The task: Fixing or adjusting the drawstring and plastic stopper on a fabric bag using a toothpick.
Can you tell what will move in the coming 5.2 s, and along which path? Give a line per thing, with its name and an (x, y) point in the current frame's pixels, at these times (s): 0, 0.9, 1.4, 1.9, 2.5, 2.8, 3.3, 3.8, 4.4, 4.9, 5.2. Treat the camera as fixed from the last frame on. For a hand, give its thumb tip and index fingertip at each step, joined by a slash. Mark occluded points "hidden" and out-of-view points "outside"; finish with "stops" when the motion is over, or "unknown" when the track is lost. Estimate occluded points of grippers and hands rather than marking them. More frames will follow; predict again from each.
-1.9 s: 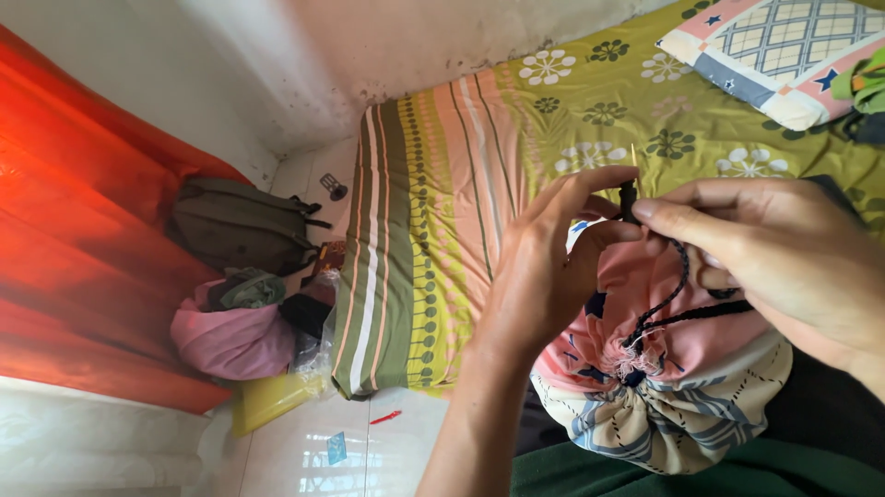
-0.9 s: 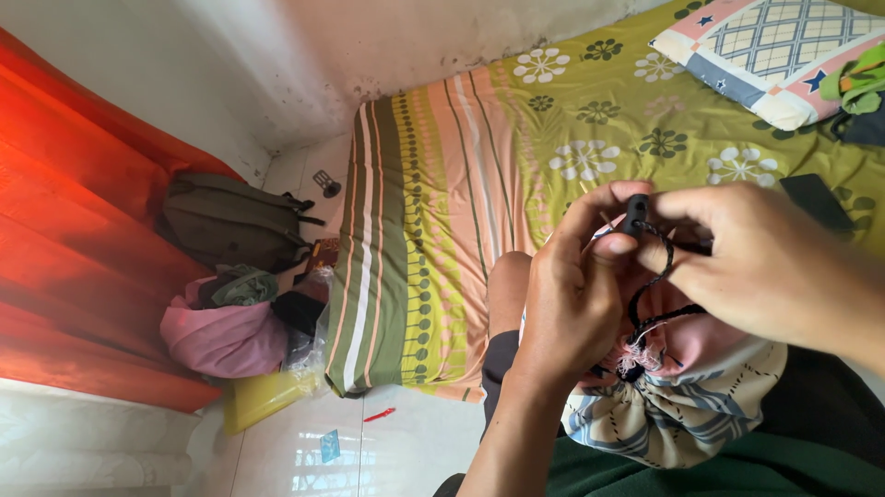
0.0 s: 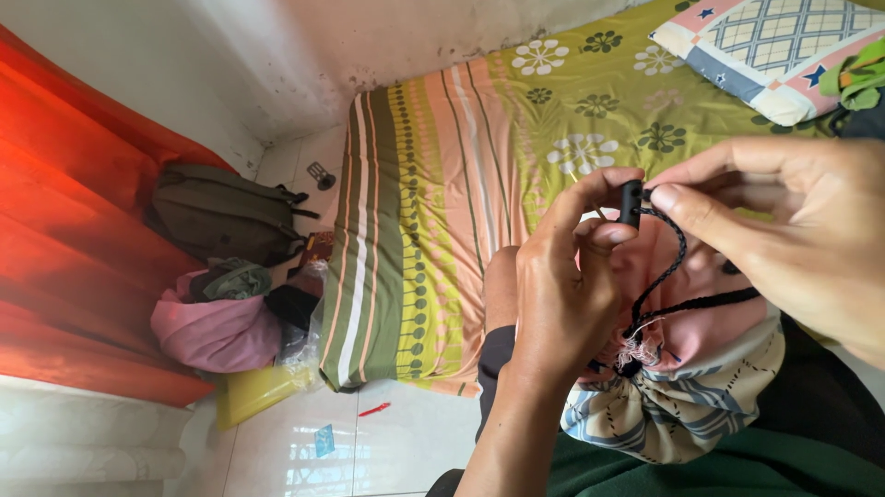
pink patterned drawstring bag: (666, 338) (667, 336) (664, 335) (661, 335) (658, 336) (654, 334) (653, 328) stops
black plastic cord stopper: (631, 204) (648, 214) (636, 228) (633, 233) (637, 246) stops
wooden toothpick: (589, 197) (603, 198) (605, 230) (604, 240) (614, 240) (614, 239) (691, 145) (677, 207) (681, 207) (676, 215) (663, 222)
black braided drawstring: (673, 265) (695, 272) (695, 281) stops
left hand: (612, 240)/(627, 175) (659, 247)/(650, 189) (625, 241)/(635, 201) (626, 248)/(634, 209) (627, 249)/(632, 228) (631, 255)/(633, 252) (631, 251)/(641, 226) (635, 253)/(635, 220) (638, 253)/(643, 225) stops
right hand: (670, 200)/(654, 188) (693, 208)/(679, 184) (664, 218)/(645, 213) (680, 194)/(650, 215) (589, 216)/(597, 213) (601, 204)/(592, 213) (719, 99)/(711, 102) (717, 167)/(729, 164) (730, 170)/(735, 162) (721, 180)/(741, 163) (694, 204)/(721, 195)

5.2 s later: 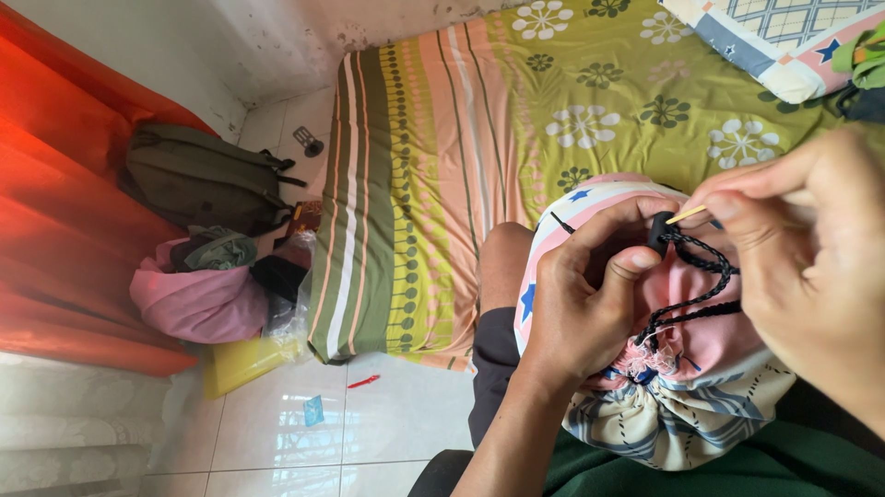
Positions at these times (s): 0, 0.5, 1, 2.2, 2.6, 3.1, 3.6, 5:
black plastic cord stopper: (660, 232) (654, 231) (658, 232) (667, 238) (668, 240) (671, 239) (671, 250) (663, 246)
wooden toothpick: (690, 213) (694, 213) (719, 206) (700, 219) (699, 220) (731, 212) hidden (770, 216)
black braided drawstring: (723, 280) (719, 279) (721, 280) (708, 260) (709, 262) (731, 285) (731, 290) (724, 291)
left hand: (655, 244)/(664, 209) (652, 244)/(660, 207) (656, 244)/(660, 211) (661, 253)/(667, 222) (659, 256)/(653, 212) (661, 258)/(661, 224) (659, 264)/(659, 222) (659, 260)/(661, 233)
right hand: (727, 194)/(759, 185) (733, 193)/(757, 184) (782, 176)/(795, 171) (724, 204)/(761, 189) (720, 198)/(755, 191) (789, 177)/(770, 180) (831, 171)/(792, 176) (705, 247)/(689, 225)

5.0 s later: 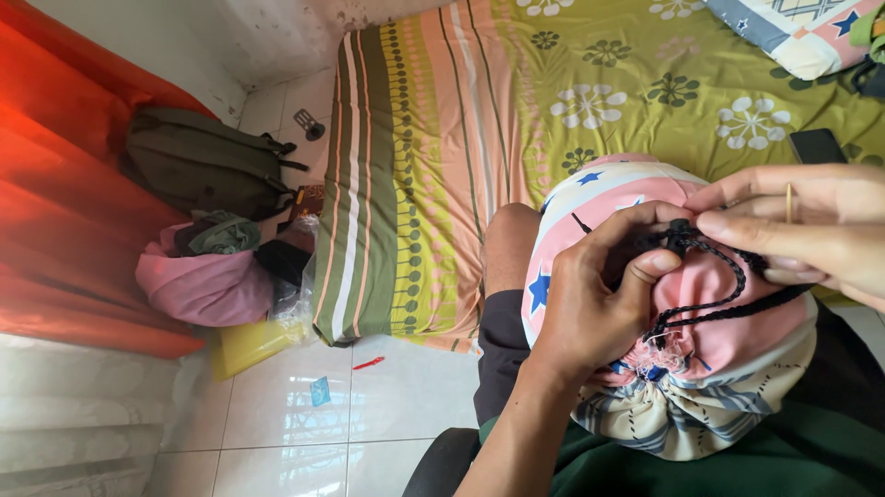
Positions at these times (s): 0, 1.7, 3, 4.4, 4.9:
wooden toothpick: (788, 203) (785, 168) (719, 228) (759, 207) (761, 203)
left hand: (673, 251)/(675, 223) (666, 253)/(676, 224) (668, 255)/(667, 223) (666, 248)/(675, 232) (670, 258)/(648, 204)
right hand: (719, 236)/(702, 213) (750, 186)/(770, 169) (692, 237)/(689, 221) (694, 245)/(702, 225) (703, 237)/(704, 229)

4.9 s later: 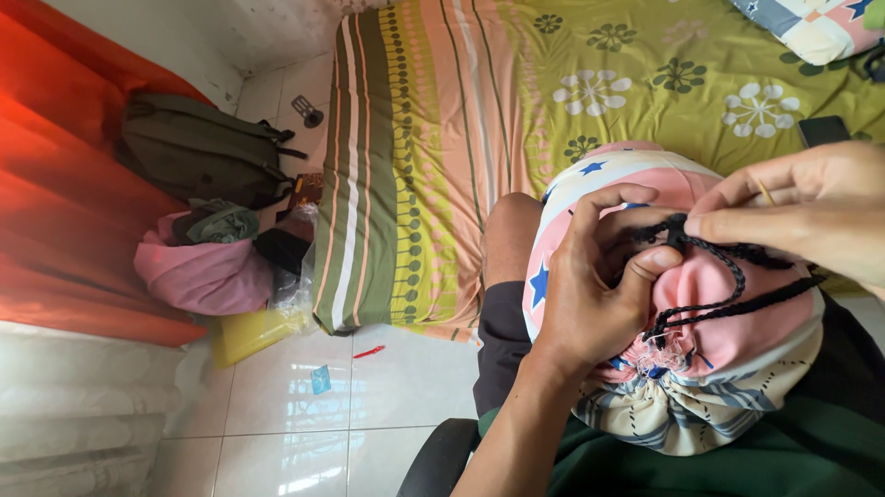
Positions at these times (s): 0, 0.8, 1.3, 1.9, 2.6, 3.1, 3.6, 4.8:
black plastic cord stopper: (676, 231) (667, 249) (658, 247) (646, 249) (651, 248) (658, 255) stops
wooden toothpick: (763, 192) (765, 206) (785, 186) (700, 209) (691, 202) (717, 202) (719, 223) (712, 221)
black braided drawstring: (738, 280) (721, 282) (712, 278) (710, 285) (707, 285) (715, 290) stops
left hand: (670, 251)/(647, 195) (657, 254)/(670, 231) (649, 252)/(660, 232) (647, 257)/(654, 236) (645, 259)/(641, 221) (653, 257)/(655, 247) stops
right hand: (704, 228)/(705, 219) (700, 247)/(694, 218) (783, 168)/(739, 191) (708, 200)/(695, 201) (681, 210)/(674, 201) (707, 207)/(699, 201) (720, 218)/(695, 225) (704, 215)/(682, 219)

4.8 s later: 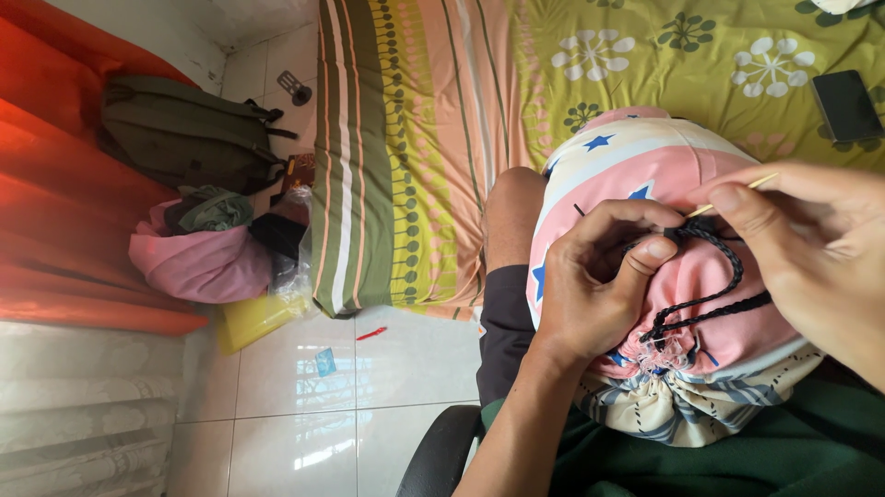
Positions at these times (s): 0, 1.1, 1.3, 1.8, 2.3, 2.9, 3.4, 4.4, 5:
pink patterned drawstring bag: (682, 276) (678, 276) (679, 276) (681, 278) (679, 277) (684, 281) (684, 282) (702, 287) (703, 282)
black plastic cord stopper: (672, 235) (674, 224) (673, 226) (674, 231) (672, 229) (688, 218) (704, 219) (745, 194) (741, 192)
wooden toothpick: (729, 197) (734, 196) (726, 202) (744, 199) (725, 206) (735, 199) (748, 207) (767, 181) (762, 177)
black braided drawstring: (736, 271) (739, 269) (737, 272) (741, 272) (736, 277) (760, 270) (768, 284) (768, 263) (759, 252)
left hand: (667, 242)/(667, 229) (664, 234)/(635, 208) (665, 235)/(648, 203) (664, 238)/(673, 216) (669, 242)/(655, 208) (683, 236)/(655, 192) (702, 240)/(658, 214) (704, 200)/(700, 189) (696, 193)/(680, 193)
right hand: (721, 191)/(695, 195) (727, 189)/(710, 197) (722, 198)/(705, 202) (749, 185)/(722, 197) (706, 203)/(692, 196) (773, 184)/(774, 184) (739, 219)/(736, 207) (757, 198)/(735, 182) (745, 198)/(723, 186)

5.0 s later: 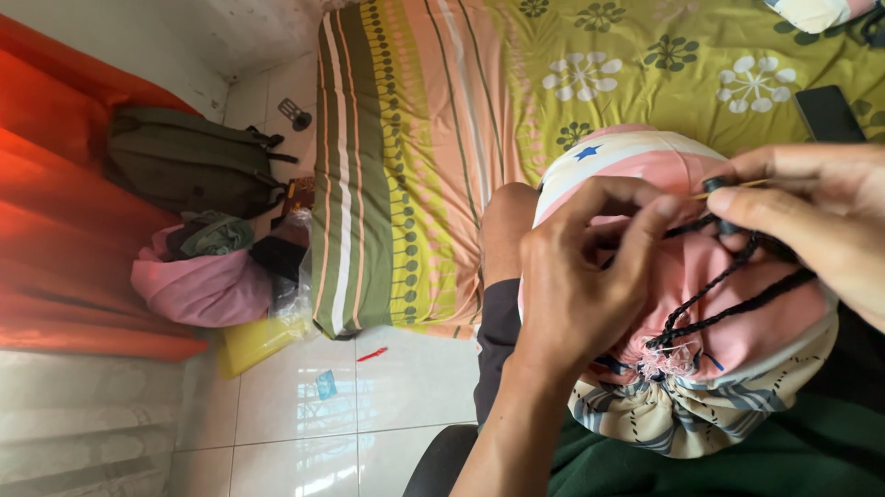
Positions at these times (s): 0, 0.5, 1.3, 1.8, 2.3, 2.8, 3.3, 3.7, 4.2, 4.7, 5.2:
black plastic cord stopper: (719, 202) (756, 176) (729, 170) (721, 173) (709, 178) (705, 194) (692, 199) (691, 204) stops
wooden toothpick: (733, 188) (695, 178) (628, 161) (612, 178) (597, 193) (596, 201) (623, 193) (617, 199) (602, 199) (604, 195) hidden
black braided drawstring: (740, 260) (744, 249) (730, 251) (737, 250) (720, 258) (724, 269) (720, 273) (722, 276) stops
left hand: (666, 205)/(654, 205) (556, 192)/(551, 211) (720, 166)/(711, 168) (628, 163)/(622, 168) (705, 227)/(664, 160) (678, 206)/(675, 201) (669, 196)/(666, 202) (670, 205)/(664, 206) (659, 200)/(662, 206) (668, 196)/(667, 204) (643, 199)/(646, 199)
right hand: (723, 207)/(703, 196) (771, 176)/(731, 168) (752, 171)/(748, 154) (745, 177)/(741, 138) (734, 218)/(712, 150) (713, 235)/(693, 177) (706, 240)/(685, 189) stops

